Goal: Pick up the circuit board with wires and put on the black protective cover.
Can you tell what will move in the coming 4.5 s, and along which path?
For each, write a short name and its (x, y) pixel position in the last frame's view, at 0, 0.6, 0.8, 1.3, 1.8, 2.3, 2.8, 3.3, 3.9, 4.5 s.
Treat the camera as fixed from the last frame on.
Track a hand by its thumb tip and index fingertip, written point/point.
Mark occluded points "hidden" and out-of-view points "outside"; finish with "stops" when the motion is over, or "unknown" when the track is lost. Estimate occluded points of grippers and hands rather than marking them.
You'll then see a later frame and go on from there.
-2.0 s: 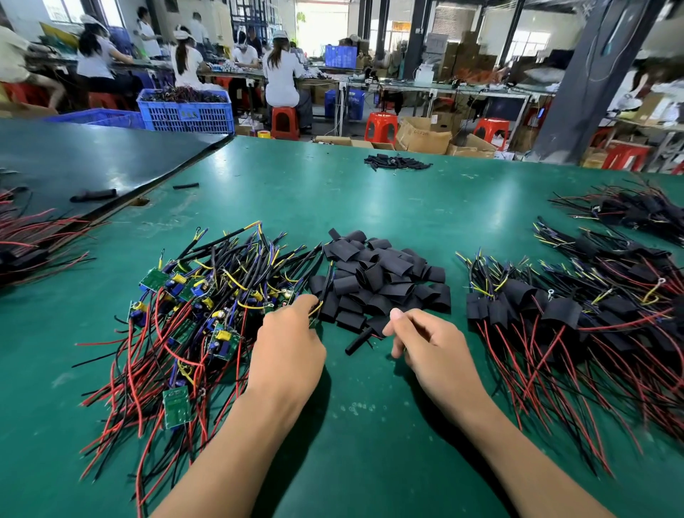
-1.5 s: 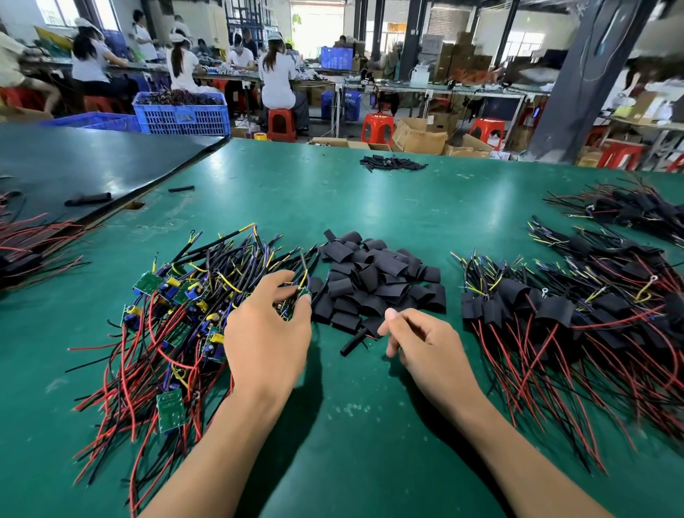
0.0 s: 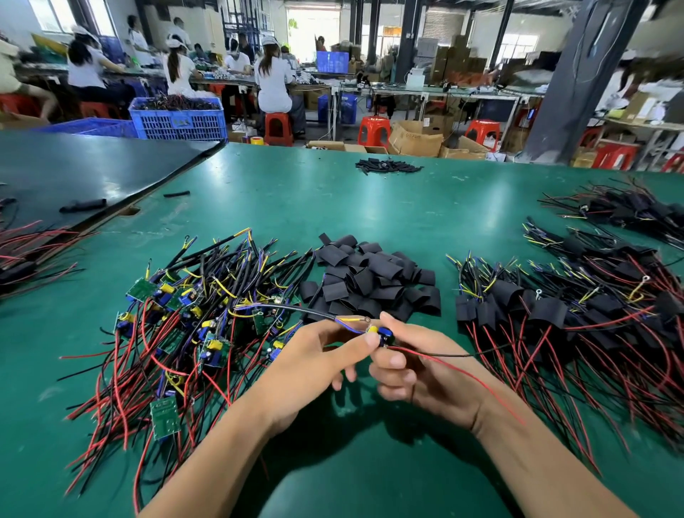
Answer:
small circuit board with wires: (379, 334) (316, 312) (293, 307) (293, 313) (287, 308) (280, 308) (277, 308) (270, 305) (265, 304) (259, 300)
left hand: (377, 337)/(384, 327) (327, 308)/(328, 312) (307, 300)/(299, 297) (308, 315)/(299, 306) (300, 308)/(290, 300) (293, 312)/(286, 299) (289, 312)/(283, 295) (286, 309)/(277, 292) (284, 305)/(274, 295) (283, 295)/(267, 288)
right hand: (378, 313)/(354, 330) (402, 308)/(386, 323) (383, 339)/(375, 316) (370, 337)/(359, 313) (400, 314)/(404, 290) (379, 347)/(381, 346) (389, 344)/(384, 340) (409, 303)/(410, 280) (391, 317)/(395, 287) (402, 310)/(397, 282)

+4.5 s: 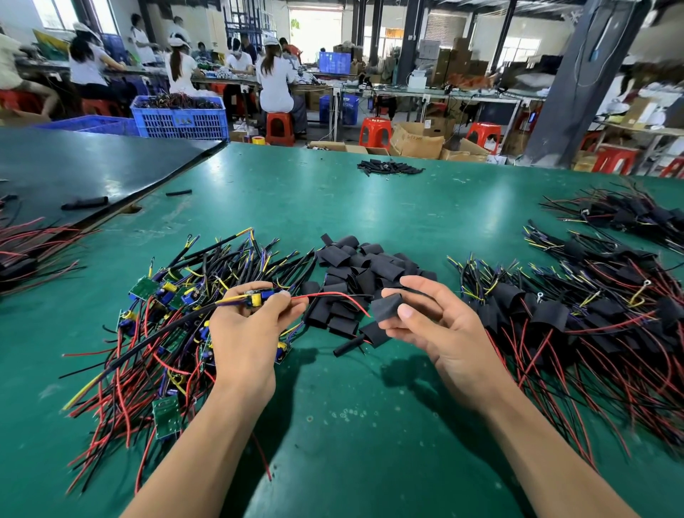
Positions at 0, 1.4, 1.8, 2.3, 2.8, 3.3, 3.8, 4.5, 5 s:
small circuit board with wires: (262, 299) (269, 303) (282, 305) (298, 315) (323, 313) (318, 307) (342, 318) (341, 314) (345, 311)
black heat-shrink sleeve: (385, 308) (381, 297) (374, 305) (384, 303) (370, 312) (356, 297) (366, 317) (367, 312) (373, 313)
left hand: (285, 295)/(270, 287) (293, 299)/(280, 296) (307, 302)/(300, 295) (333, 317)/(326, 307) (325, 294)/(347, 309) (316, 286)/(339, 306) (341, 295)/(368, 330) (339, 301)/(346, 319) (339, 291)/(356, 326)
right hand: (405, 312)/(400, 283) (386, 314)/(403, 281) (385, 318)/(396, 284) (394, 315)/(399, 282) (380, 322)/(391, 281) (379, 324)/(385, 293) (379, 315)/(371, 301) (374, 326)/(372, 298) (379, 321)/(373, 300)

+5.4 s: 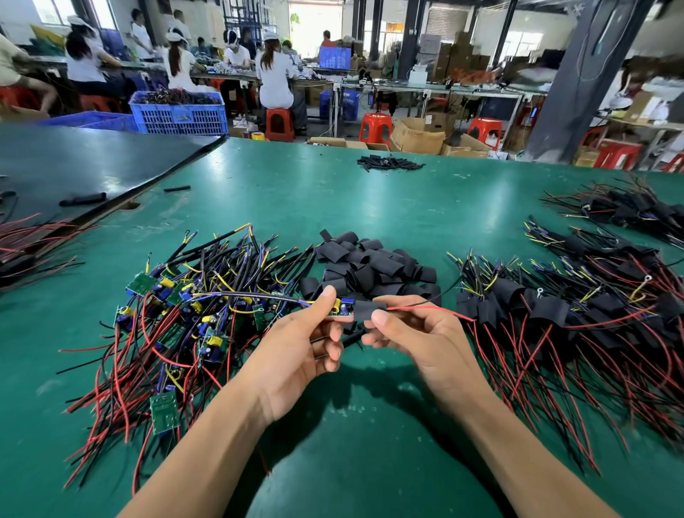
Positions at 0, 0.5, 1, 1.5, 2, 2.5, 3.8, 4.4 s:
left hand: (337, 288)/(351, 321) (336, 287)/(349, 324) (346, 302)/(343, 316) (343, 305)/(345, 312) (345, 305)/(344, 315) (353, 313)/(359, 302) (345, 300)/(362, 312) (347, 300)/(348, 319)
right hand: (377, 316)/(374, 302) (373, 319)/(368, 306) (370, 318)/(368, 313) (372, 317)/(368, 315) (367, 317)/(360, 318) (366, 314)/(366, 288) (366, 317)/(362, 315) (367, 314)/(363, 328)

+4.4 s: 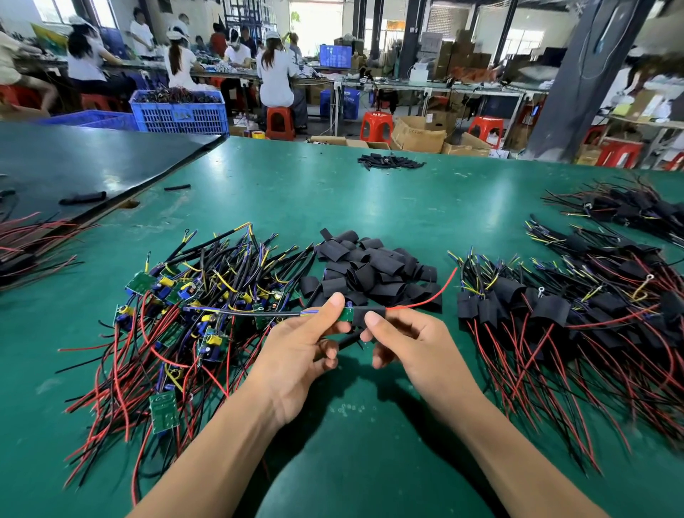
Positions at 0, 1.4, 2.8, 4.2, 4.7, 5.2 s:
small circuit board with wires: (351, 315) (359, 307) stops
left hand: (347, 299)/(348, 318) (353, 313)/(361, 313) (347, 310)/(348, 311) stops
right hand: (367, 313)/(363, 327) (373, 312)/(378, 308) (375, 308)/(364, 288) (383, 302)/(374, 290) (387, 304)/(384, 297) (381, 309)/(375, 298)

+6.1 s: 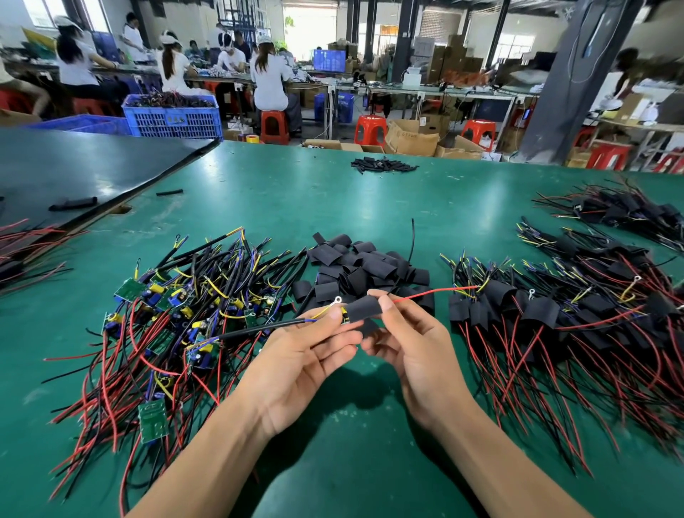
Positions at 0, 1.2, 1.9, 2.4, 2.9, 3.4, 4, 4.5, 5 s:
small circuit board with wires: (354, 311) (351, 317) (346, 317) (352, 320) (347, 327) (344, 330) (342, 333) (461, 280) (507, 299)
black heat-shrink sleeve: (362, 309) (353, 317) (346, 317) (354, 320) (348, 327) (345, 330) (342, 335) (461, 280) (507, 299)
left hand: (340, 313)/(352, 314) (334, 318)/(338, 310) (326, 320)/(327, 310) (337, 320)/(337, 309) (340, 326)/(339, 314) (343, 324)/(341, 315) (349, 319)/(338, 311) (353, 327)/(352, 326) (307, 332)/(315, 318)
right hand: (379, 302)/(362, 298) (367, 311)/(359, 299) (373, 311)/(365, 310) (371, 313)/(363, 312) (357, 323)/(352, 314) (354, 330)/(348, 319) (343, 324)/(334, 349) (460, 290)/(442, 293) (410, 306)/(398, 304)

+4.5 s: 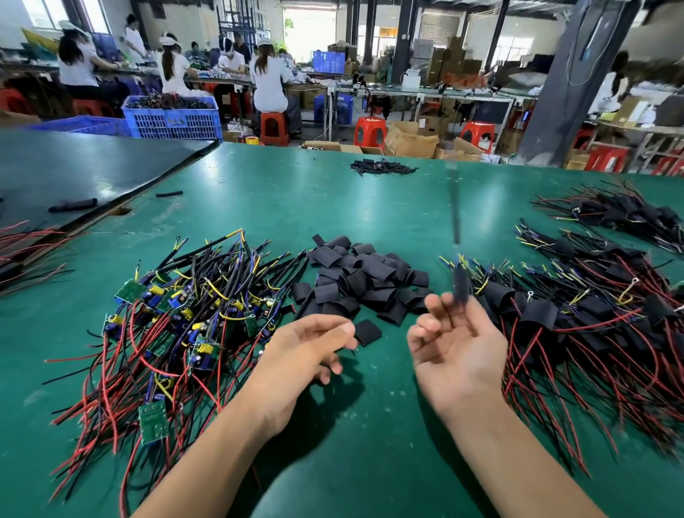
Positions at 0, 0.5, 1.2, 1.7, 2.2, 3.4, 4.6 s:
small circuit board with wires: (461, 282) (507, 302) stops
black heat-shrink sleeve: (461, 282) (507, 302) stops
small circuit board with wires: hidden hidden hidden (338, 330) (342, 331) (331, 351) (336, 356)
black heat-shrink sleeve: (367, 332) (367, 332) (367, 332) hidden hidden (370, 339) (360, 356)
left hand: (354, 329)/(353, 327) (308, 333)/(316, 320) (283, 313)/(284, 312) (324, 308)/(323, 308) (339, 316)/(342, 316) (331, 327)/(333, 337) (340, 338)/(343, 347)
right hand: (460, 292)/(442, 295) (411, 308)/(398, 306) (372, 330)/(361, 332) (335, 351)/(331, 332) (349, 346)/(341, 345) (380, 334)/(376, 333) (354, 366)/(350, 336)

